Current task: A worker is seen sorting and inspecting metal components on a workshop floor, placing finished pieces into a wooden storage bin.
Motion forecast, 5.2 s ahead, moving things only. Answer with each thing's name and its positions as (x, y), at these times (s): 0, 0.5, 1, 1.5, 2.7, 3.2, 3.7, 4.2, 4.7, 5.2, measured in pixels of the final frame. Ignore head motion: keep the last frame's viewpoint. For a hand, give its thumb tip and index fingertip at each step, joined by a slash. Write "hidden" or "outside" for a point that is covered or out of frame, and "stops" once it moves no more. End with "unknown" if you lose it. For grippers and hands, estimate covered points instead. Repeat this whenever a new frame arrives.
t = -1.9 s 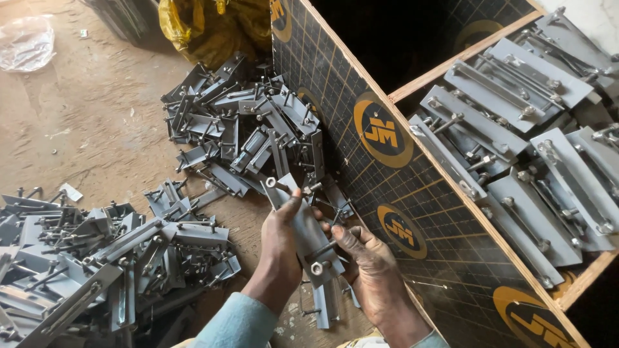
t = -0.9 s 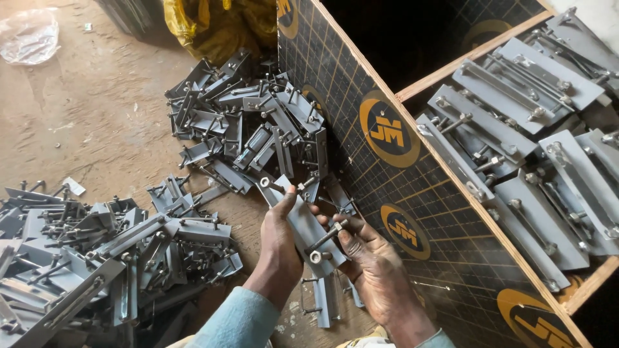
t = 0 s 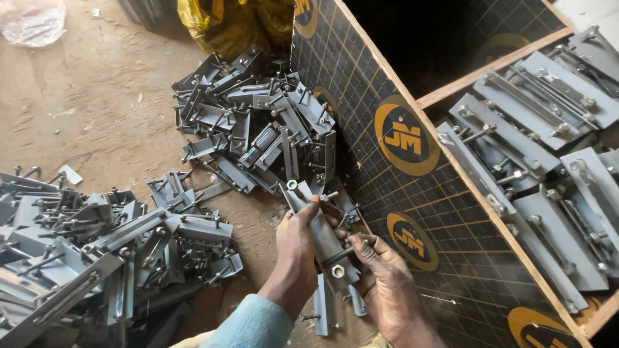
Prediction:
grey metal angle bracket with bolts and nuts: (320, 235) (322, 233) (318, 232) (312, 229) (303, 225) (302, 223) (304, 226) stops
left hand: (314, 198)/(321, 203) (317, 196)/(321, 204) (312, 195)/(318, 202) (303, 194)/(313, 202) (293, 194)/(294, 202) (289, 198)/(293, 194) (296, 197)/(296, 206) stops
right hand: (357, 239)/(350, 235) (356, 238)/(352, 233) (360, 242)/(347, 231) (359, 237)/(362, 244) (329, 268)/(321, 251) (351, 259)/(332, 270) (327, 268)/(323, 258) (318, 274)/(322, 258) (326, 264)/(341, 266) (319, 273)/(324, 237)

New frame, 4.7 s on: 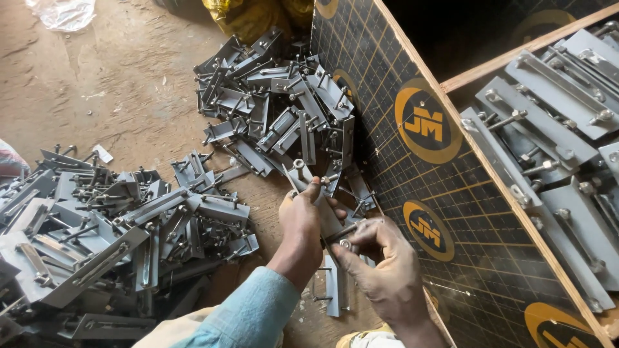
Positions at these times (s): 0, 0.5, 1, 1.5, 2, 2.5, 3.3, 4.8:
grey metal angle bracket with bolts and nuts: (323, 208) (324, 210) (322, 208) (319, 208) (321, 209) (320, 208) (317, 208) (355, 233)
left hand: (317, 179)/(313, 190) (315, 183)/(313, 189) (314, 183)/(314, 188) (314, 179)/(309, 188) (316, 181)/(312, 188) (314, 185)/(315, 183) (307, 184)/(313, 182) (374, 205)/(371, 212)
right hand: (339, 248)/(354, 250) (332, 256)/(339, 222) (334, 251)/(347, 245) (338, 253)/(336, 241) (343, 254)/(349, 248) (363, 239)/(352, 243) (352, 245)/(333, 235) (385, 222)/(386, 196)

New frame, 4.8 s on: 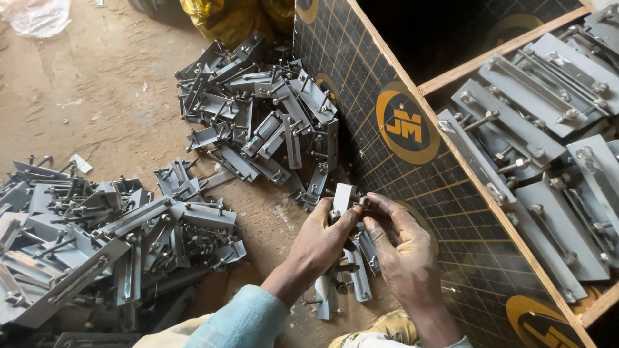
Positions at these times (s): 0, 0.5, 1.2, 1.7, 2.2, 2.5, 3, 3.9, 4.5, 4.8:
grey metal angle bracket with bolts and nuts: (339, 235) (342, 242) (342, 245) (341, 245) (342, 245) stops
left hand: (357, 206)/(355, 213) (363, 204)/(356, 217) (366, 202)/(359, 216) (367, 204)/(359, 225) (370, 212)/(360, 214) (367, 209)/(362, 213) (357, 199)/(363, 220) (367, 207)/(365, 218) (359, 200)/(362, 220) (367, 209)/(367, 218)
right hand: (368, 222)/(368, 197) (370, 217)/(370, 209) (372, 218)/(368, 201) (373, 222)/(366, 201) (371, 227)/(362, 196) (372, 233)/(374, 194) (367, 233)/(371, 197) (375, 232)/(364, 202) (375, 232)/(371, 214) (383, 230)/(378, 221)

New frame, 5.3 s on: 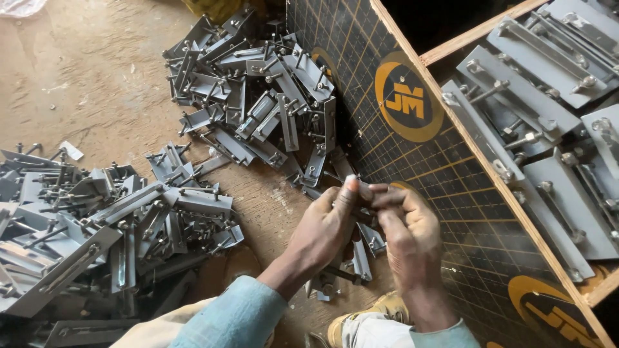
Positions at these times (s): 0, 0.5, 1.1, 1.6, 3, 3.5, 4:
grey metal angle bracket with bolts and nuts: (341, 235) (335, 233) (335, 233) (336, 232) (329, 230) (325, 224) (265, 213)
left hand: (354, 180)/(365, 207) (342, 168)/(362, 199) (340, 172)/(359, 202) (340, 168)/(359, 199) (331, 168)/(341, 207) (333, 163)/(348, 193) (290, 205)/(283, 204)
right hand: (380, 214)/(371, 205) (369, 225)/(351, 231) (356, 220)/(352, 177) (364, 219)/(349, 188) (352, 225)/(339, 184) (363, 225)/(346, 223) (358, 212)/(349, 208)

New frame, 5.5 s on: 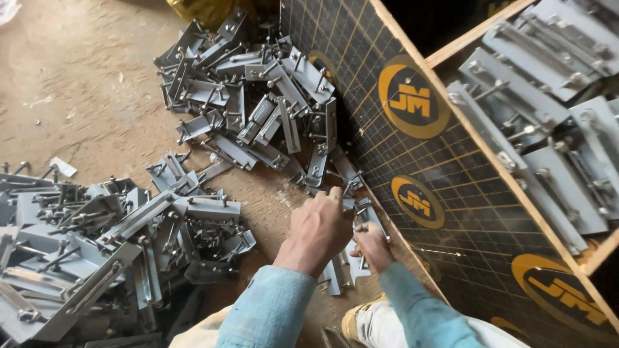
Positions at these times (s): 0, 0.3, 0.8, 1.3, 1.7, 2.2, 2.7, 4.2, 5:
grey metal angle bracket with bolts and nuts: (358, 256) (367, 206) (372, 203) (382, 193) (390, 188) (364, 205) (349, 206) (339, 202) (339, 204)
left hand: (342, 208)/(336, 210) (357, 179)/(326, 166) (390, 185)/(339, 166) (337, 158)/(349, 159) (350, 159)/(371, 173) (345, 165)/(350, 186) (318, 163)/(347, 174) (302, 171)/(334, 175) (301, 170)/(340, 178)
right hand: (354, 235)/(356, 230) (374, 192)/(363, 186) (363, 234)/(353, 211) (397, 217)/(426, 175) (395, 221)/(397, 192) (397, 223)/(376, 201) (385, 223)/(368, 209) (382, 214)/(363, 203) (375, 221)/(372, 207)

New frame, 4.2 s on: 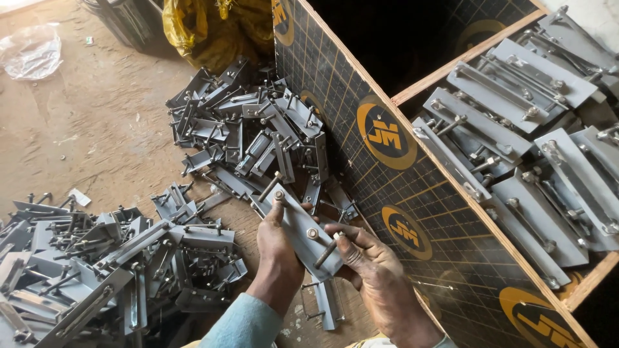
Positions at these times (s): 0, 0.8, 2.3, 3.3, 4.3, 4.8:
left hand: (273, 201)/(304, 204) (271, 200)/(308, 207) (261, 196)/(279, 196) (297, 200)/(302, 203) (297, 204)/(303, 204) (289, 203)/(299, 208)
right hand: (339, 241)/(326, 231) (334, 248)/(336, 235) (351, 232)/(325, 225) (317, 259)/(320, 234) (322, 252)/(319, 222) (321, 255)/(311, 228)

